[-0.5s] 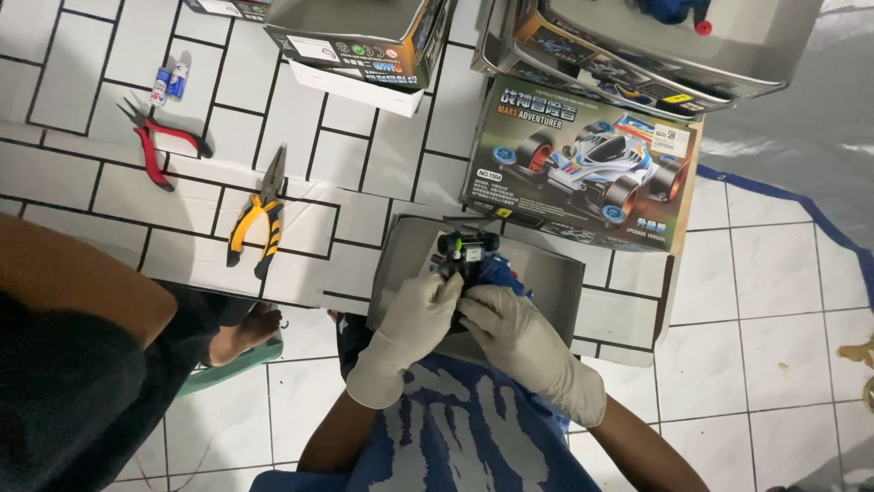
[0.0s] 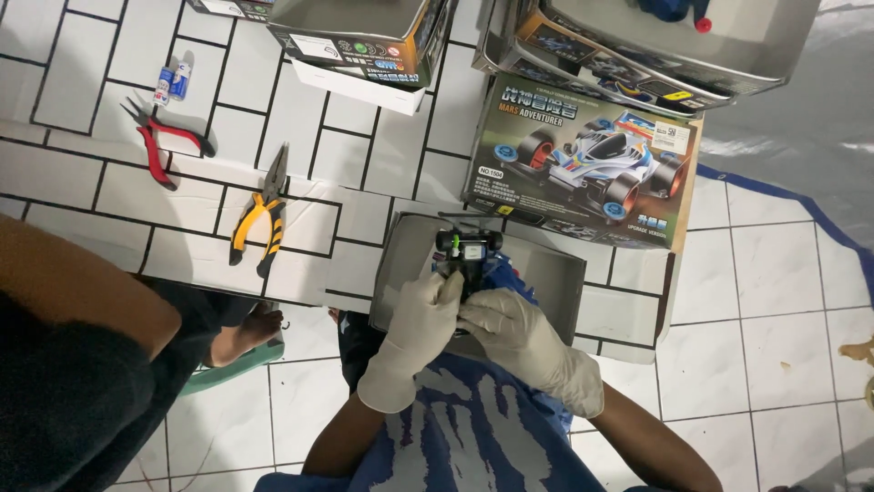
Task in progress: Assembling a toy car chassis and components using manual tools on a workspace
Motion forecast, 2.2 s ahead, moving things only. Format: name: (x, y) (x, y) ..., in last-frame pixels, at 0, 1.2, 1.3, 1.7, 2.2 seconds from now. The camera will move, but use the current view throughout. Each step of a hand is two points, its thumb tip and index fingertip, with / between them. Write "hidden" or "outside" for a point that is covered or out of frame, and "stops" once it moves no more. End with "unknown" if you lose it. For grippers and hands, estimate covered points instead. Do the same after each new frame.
black toy car chassis: (466, 271) (455, 273) (453, 272) (441, 270) (459, 285)
left hand: (458, 271)/(444, 311) (440, 262)/(432, 309) (439, 262)/(430, 309) (427, 267)/(418, 309) (473, 314)/(458, 324)
right hand: (465, 323)/(470, 315) (470, 306)/(477, 299) (467, 309)/(471, 299) (500, 300)/(503, 291) (468, 335)/(470, 315)

